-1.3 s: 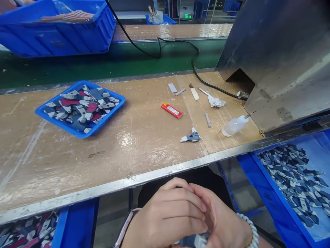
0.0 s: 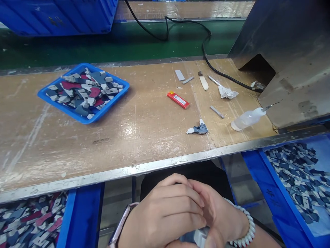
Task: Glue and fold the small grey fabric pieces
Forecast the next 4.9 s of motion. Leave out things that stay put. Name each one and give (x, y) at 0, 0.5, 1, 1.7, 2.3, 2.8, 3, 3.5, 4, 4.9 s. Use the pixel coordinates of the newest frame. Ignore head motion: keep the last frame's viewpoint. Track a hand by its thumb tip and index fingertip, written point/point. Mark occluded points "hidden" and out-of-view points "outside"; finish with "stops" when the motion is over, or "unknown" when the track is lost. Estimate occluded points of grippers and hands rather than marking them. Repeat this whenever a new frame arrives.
small grey and white piece: (197, 237) (200, 229) (199, 231) (197, 232) (196, 233) (197, 233) (197, 234) (199, 232) (195, 213) (262, 203)
left hand: outside/(212, 233) outside/(215, 229) outside/(212, 228) outside/(209, 229) outside/(209, 226) outside/(208, 229) outside/(209, 228) (208, 245)/(208, 215) (207, 239)/(205, 193) unknown
right hand: outside/(177, 199) outside/(184, 195) outside/(183, 199) outside/(178, 199) outside/(179, 201) outside/(180, 199) outside/(180, 201) outside/(187, 198) (215, 222)/(184, 182) (296, 232)/(241, 191)

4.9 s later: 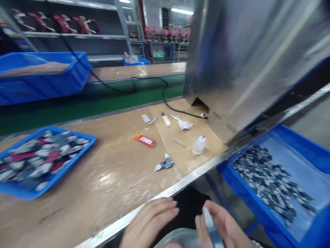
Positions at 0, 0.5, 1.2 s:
small grey and white piece: (165, 164) (164, 170) (161, 186)
right hand: outside/(202, 222) (284, 198)/(281, 198) (163, 208)/(157, 186)

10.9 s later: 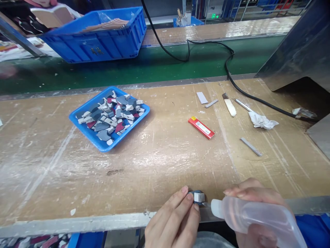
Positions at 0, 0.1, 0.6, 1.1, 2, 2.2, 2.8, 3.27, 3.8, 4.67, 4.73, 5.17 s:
small grey and white piece: (197, 198) (198, 197) (194, 203) (200, 205) (206, 202) (205, 202) (203, 199) (205, 200) (205, 204) outside outside hidden
translucent glue bottle with needle tip: (306, 238) (307, 239) (313, 240) hidden outside outside outside hidden outside (256, 198) (249, 194) (261, 211)
left hand: (192, 213)/(200, 211) (190, 215)/(199, 211) (182, 218)/(192, 222) (195, 222)/(202, 214) (201, 209)/(206, 207) (201, 210)/(206, 210) (198, 204)/(202, 204) (199, 203)/(205, 204) (199, 208)/(203, 212) outside outside unknown

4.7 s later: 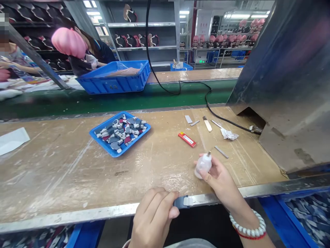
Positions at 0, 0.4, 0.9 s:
small grey and white piece: (182, 202) (195, 226) outside
left hand: (175, 207)/(179, 197) (187, 241)/(187, 215) outside/(209, 235)
right hand: (197, 168)/(199, 156) (220, 239)/(193, 209) outside/(190, 247)

